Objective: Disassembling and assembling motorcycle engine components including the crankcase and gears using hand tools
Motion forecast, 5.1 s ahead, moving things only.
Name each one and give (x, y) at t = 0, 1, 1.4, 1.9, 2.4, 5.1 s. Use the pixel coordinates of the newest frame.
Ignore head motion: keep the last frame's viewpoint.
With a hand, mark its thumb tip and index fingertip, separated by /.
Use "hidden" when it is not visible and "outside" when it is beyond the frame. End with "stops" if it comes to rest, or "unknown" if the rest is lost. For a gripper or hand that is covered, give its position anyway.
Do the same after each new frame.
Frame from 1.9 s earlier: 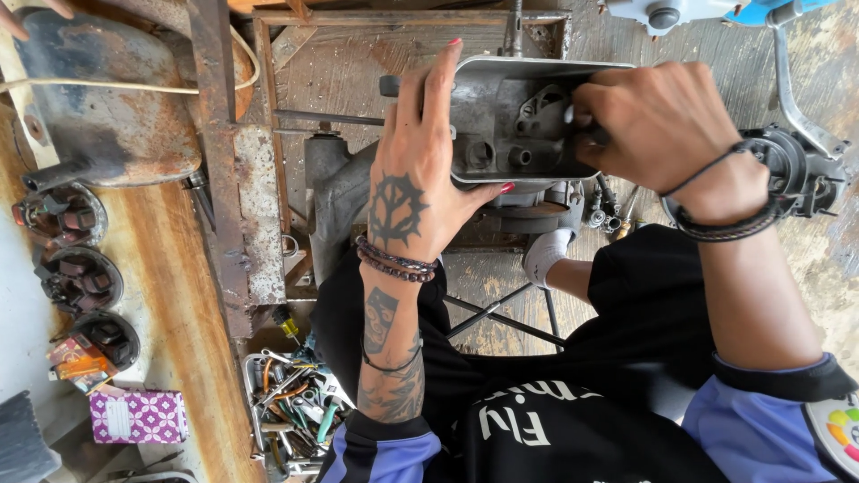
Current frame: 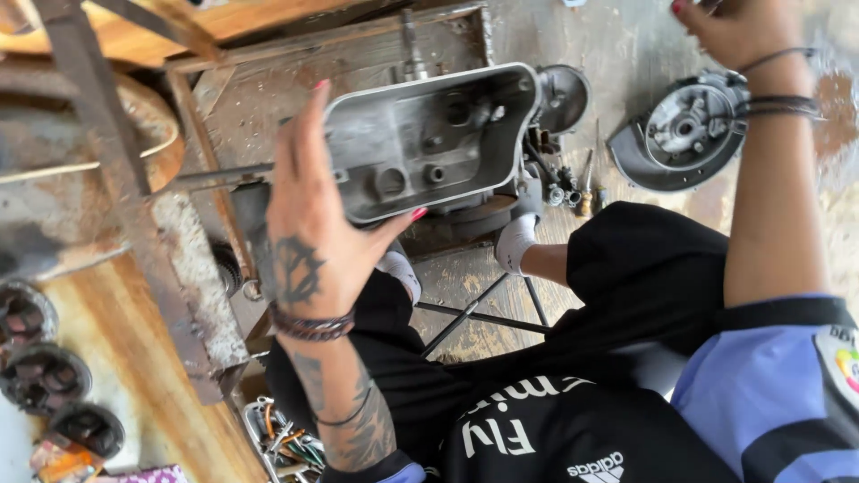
grey metal carburetor: (558, 185) (558, 185) (558, 185) (556, 191) (579, 200) hidden
dark-handled screwdriver: (706, 7) (605, 170) (600, 187) stops
left hand: (427, 213)/(318, 87) (393, 237)/(322, 92) (392, 229)/(320, 98) (419, 221)/(338, 111) (425, 221)/(333, 110) unknown
right hand: (681, 1)/(701, 16) (599, 179)/(594, 177) (569, 201)/(581, 179) (539, 216)/(562, 189) (570, 203)/(581, 212) (517, 106)/(525, 96)

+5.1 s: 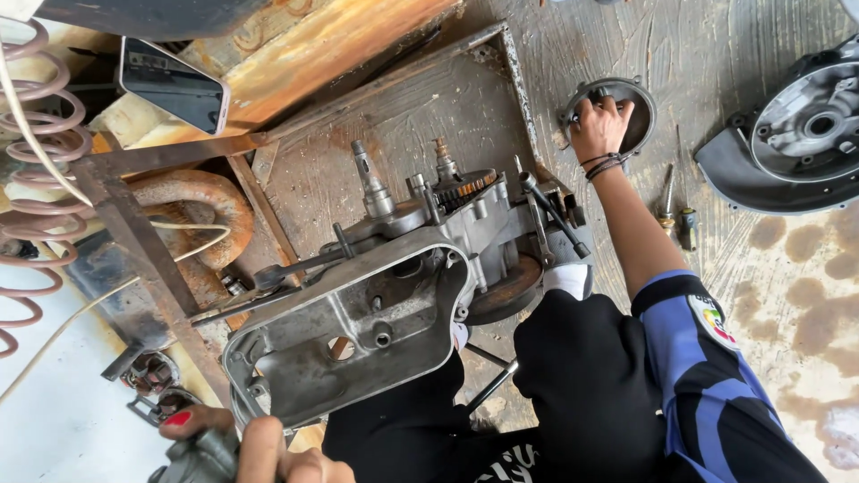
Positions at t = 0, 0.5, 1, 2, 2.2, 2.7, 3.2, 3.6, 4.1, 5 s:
grey metal carburetor: hidden hidden (240, 430) outside outside outside outside outside outside outside
right hand: (573, 125)/(582, 113) (575, 125)/(578, 115) (576, 126)/(580, 116) outside outside outside outside outside/(338, 421) outside/(456, 339) outside/(447, 367)

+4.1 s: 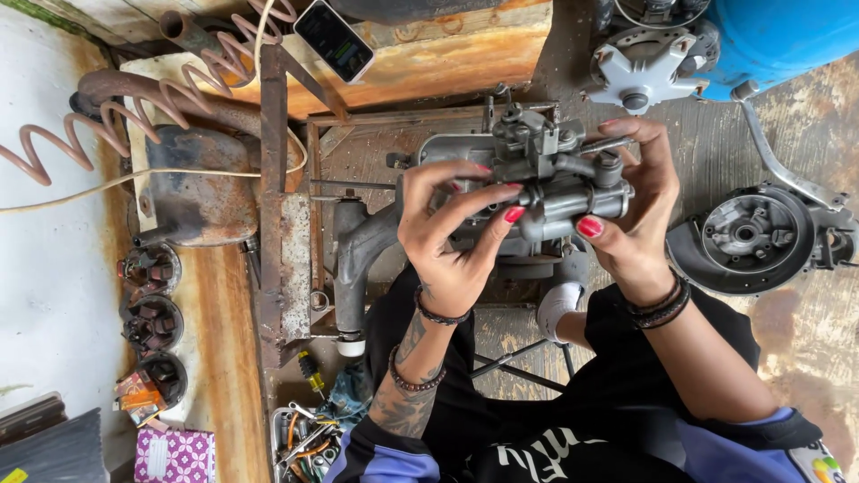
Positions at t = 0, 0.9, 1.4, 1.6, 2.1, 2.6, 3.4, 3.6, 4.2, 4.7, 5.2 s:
grey metal carburetor: (553, 181) (558, 182) (569, 182) (570, 182) (543, 181) (502, 176) (497, 171) (496, 169) (508, 169) (576, 142) (487, 165)
left hand: (520, 209)/(511, 189) (521, 220)/(518, 201) (530, 216)/(529, 199) (534, 213)/(530, 200) (450, 178)/(429, 142) (482, 208)/(454, 141) (470, 185)/(463, 147) (467, 185)/(464, 147) (461, 177)/(460, 147) (523, 215)/(451, 129) (480, 219)/(448, 166)
right hand: (584, 221)/(614, 127) (586, 238)/(606, 140) (597, 241)/(619, 141) (594, 238)/(613, 139) (554, 207)/(568, 135) (533, 219)/(529, 142) (525, 210)/(534, 152) (523, 212)/(529, 150) (551, 222)/(560, 156) (582, 214)/(634, 121) (582, 202)/(571, 168)

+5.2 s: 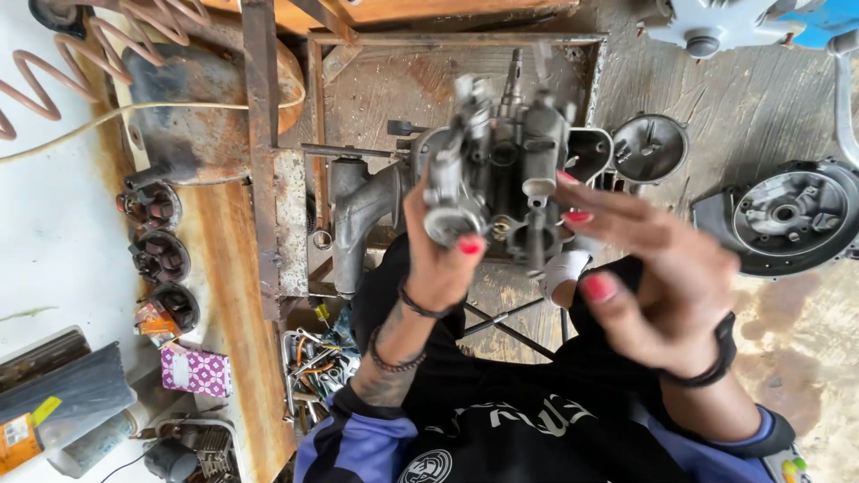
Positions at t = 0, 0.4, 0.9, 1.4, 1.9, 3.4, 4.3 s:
grey metal carburetor: (499, 174) (568, 159) (557, 183) (547, 139) (539, 157) (538, 181) (549, 169)
left hand: (482, 246)/(456, 163) (592, 162)/(548, 152) (586, 183)/(534, 171) (536, 164)/(512, 101) (555, 259)/(493, 120) (499, 194)/(490, 190) (498, 195)/(481, 165)
right hand: (601, 269)/(598, 217) (596, 259)/(660, 138) (550, 229)/(580, 124) (588, 219)/(660, 112) (533, 267)/(598, 135) (572, 204)/(566, 136) (575, 157)/(585, 157)

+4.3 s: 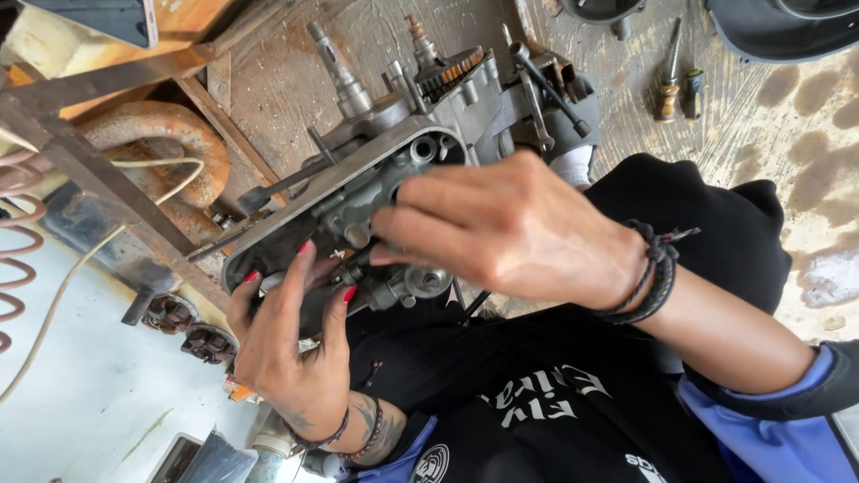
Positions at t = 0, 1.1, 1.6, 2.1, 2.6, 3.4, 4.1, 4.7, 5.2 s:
grey metal carburetor: (383, 235) (338, 261) (340, 263) (376, 246) (389, 243) (370, 245) (372, 241) (357, 255) (361, 259)
left hand: (346, 290)/(317, 254) (370, 306)/(331, 237) (385, 305)/(323, 201) (426, 282)/(356, 188) (429, 275)/(358, 192) (395, 298)/(366, 270) (392, 296)/(388, 299) (397, 292)/(385, 291) (384, 296)/(386, 295)
right hand: (386, 231)/(403, 217) (403, 252)/(384, 176) (437, 187)/(429, 103) (429, 234)/(377, 138) (435, 216)/(399, 140) (442, 228)/(403, 130) (449, 229)/(403, 122) (420, 214)/(383, 122) (424, 229)/(387, 141)

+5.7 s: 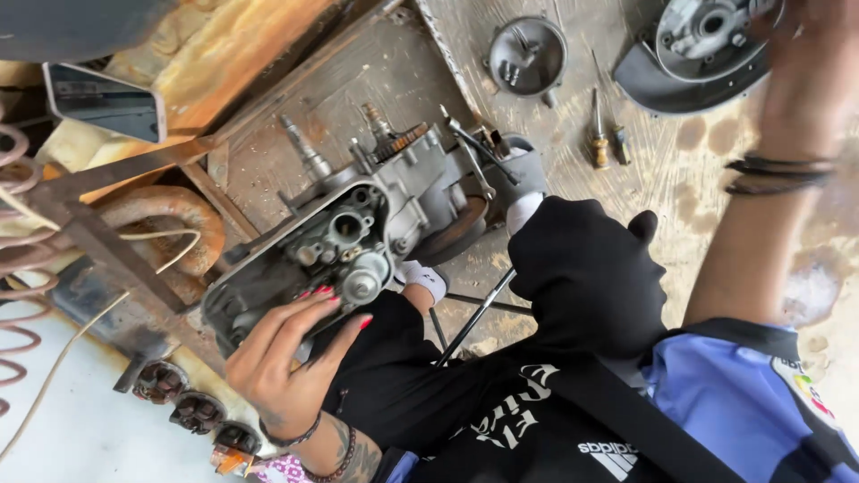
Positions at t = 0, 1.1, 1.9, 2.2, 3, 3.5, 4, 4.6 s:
grey metal carburetor: (338, 255) (331, 269) (303, 258) stops
steel sleeve bolt: hidden hidden (521, 162) (366, 389) (295, 278) (345, 191) hidden hidden
left hand: (359, 310)/(338, 303) (353, 323)/(330, 314) (352, 324)/(328, 306) (274, 478)/outside (251, 314)/(209, 322) (296, 220)/(268, 189) (212, 303)/(204, 295) (202, 312)/(191, 302)
right hand: (780, 25)/outside (504, 104)/(512, 88) (528, 193)/(539, 152) (381, 427)/(377, 341) (337, 245)/(335, 214) (358, 202)/(347, 161) (354, 211)/(344, 205) (339, 216)/(343, 207)

